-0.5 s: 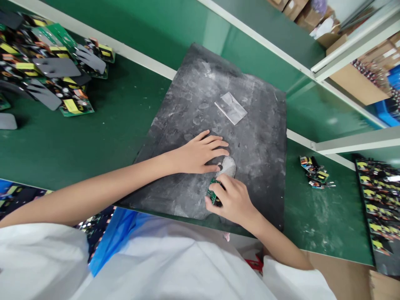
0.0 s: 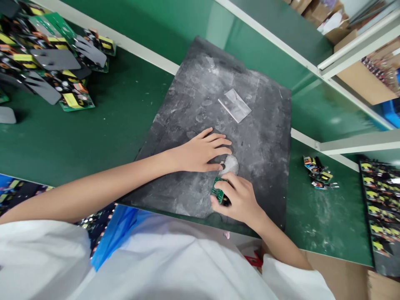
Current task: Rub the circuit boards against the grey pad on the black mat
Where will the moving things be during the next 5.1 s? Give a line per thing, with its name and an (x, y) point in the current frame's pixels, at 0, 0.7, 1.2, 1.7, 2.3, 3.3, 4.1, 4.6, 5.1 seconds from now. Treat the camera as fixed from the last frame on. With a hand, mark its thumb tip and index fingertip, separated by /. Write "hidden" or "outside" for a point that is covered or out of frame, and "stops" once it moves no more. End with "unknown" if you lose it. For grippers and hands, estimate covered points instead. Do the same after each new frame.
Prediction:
small green circuit board with yellow transformer: (221, 193) (219, 194) (287, 155) (336, 166) (292, 159) (236, 159) (237, 163) (235, 166) (231, 180)
left hand: (222, 167)/(231, 155) (222, 167)/(231, 155) (222, 165)/(231, 152) (219, 162)/(231, 150) (226, 175)/(240, 145) (232, 151)/(220, 165) (234, 175)/(227, 170) (233, 180)/(225, 179) (218, 190)/(232, 157)
right hand: (216, 193)/(218, 190) (216, 192)/(219, 191) (301, 149)/(283, 157) (355, 162)/(335, 164) (312, 142)/(275, 147) (227, 160)/(235, 151) (249, 146)/(232, 148) (225, 165)/(227, 151) (222, 185)/(230, 172)

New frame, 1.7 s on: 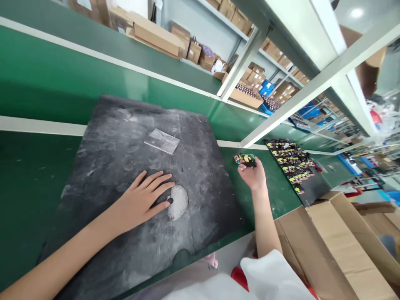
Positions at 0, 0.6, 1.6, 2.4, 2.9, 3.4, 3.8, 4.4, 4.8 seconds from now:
small green circuit board with yellow transformer: (248, 161) (210, 176) (173, 197) (175, 200) (175, 203) (180, 215) (183, 214) (179, 221) (178, 217)
left hand: (167, 203)/(175, 186) (174, 214)/(177, 180) (165, 193)/(163, 209) (174, 212)/(169, 211) (175, 217)/(170, 220) (175, 232)/(178, 191) (169, 212)/(179, 192) (172, 207)/(179, 190) (171, 207)/(179, 189)
right hand: (253, 155)/(247, 159) (214, 160)/(197, 172) (164, 202)/(169, 191) (176, 182)/(170, 186) (166, 207)/(165, 192) (174, 226)/(176, 209) (174, 221)/(174, 209) (169, 234)/(173, 220) (171, 231)/(172, 220)

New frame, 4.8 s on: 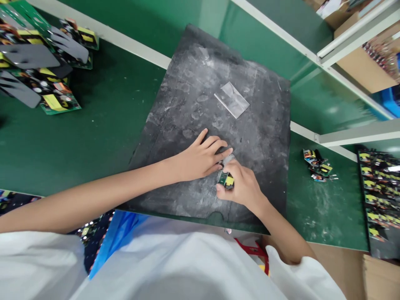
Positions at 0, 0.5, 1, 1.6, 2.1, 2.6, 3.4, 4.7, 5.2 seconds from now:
small green circuit board with yellow transformer: (227, 180) (226, 182) (221, 191) (226, 189) (222, 194) (223, 192) (225, 185) (225, 191) (225, 190)
right hand: (217, 188)/(221, 179) (216, 189)/(219, 182) (213, 192)/(216, 186) (218, 192)/(221, 185) stops

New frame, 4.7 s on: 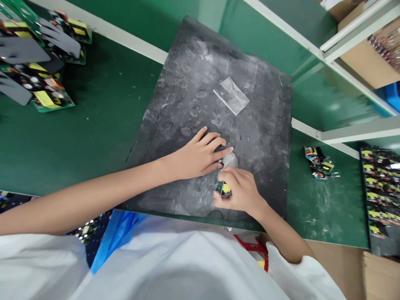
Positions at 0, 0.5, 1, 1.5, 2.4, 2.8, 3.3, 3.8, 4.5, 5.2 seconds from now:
small green circuit board with yellow transformer: (224, 189) (224, 189) (224, 187) (224, 188) (224, 185) (225, 187) (224, 187) (224, 187) (227, 184) (229, 183)
right hand: (216, 190)/(220, 185) (215, 190)/(220, 184) (215, 190)/(221, 183) (214, 190)/(221, 184) (216, 188)/(222, 183) (215, 188)/(221, 183) (214, 189)/(221, 184) (214, 189)/(221, 183) (220, 188)/(222, 183) (224, 186)/(225, 181)

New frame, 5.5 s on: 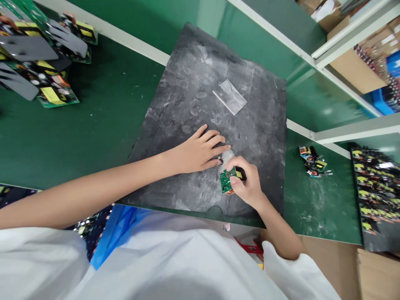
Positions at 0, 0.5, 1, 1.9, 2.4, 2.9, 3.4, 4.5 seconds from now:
small green circuit board with yellow transformer: (230, 180) (230, 182) (227, 183) (222, 185) stops
right hand: (230, 178)/(229, 174) (230, 179)/(228, 175) (226, 182)/(226, 177) (218, 188)/(219, 182) stops

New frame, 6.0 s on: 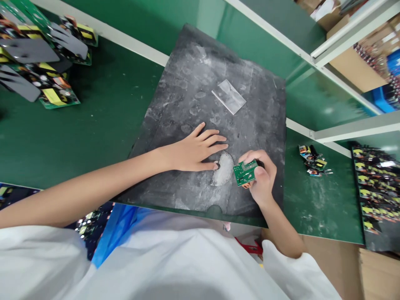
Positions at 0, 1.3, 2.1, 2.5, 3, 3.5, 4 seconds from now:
small green circuit board with yellow transformer: (246, 172) (229, 176) (225, 184) (225, 184) (226, 182) (227, 178) (230, 174)
right hand: (255, 166)/(246, 164) (221, 176)/(223, 171) (218, 182)/(221, 176) (218, 186)/(219, 180) (218, 184)/(221, 178) (217, 182)/(222, 176) (222, 175)/(225, 171)

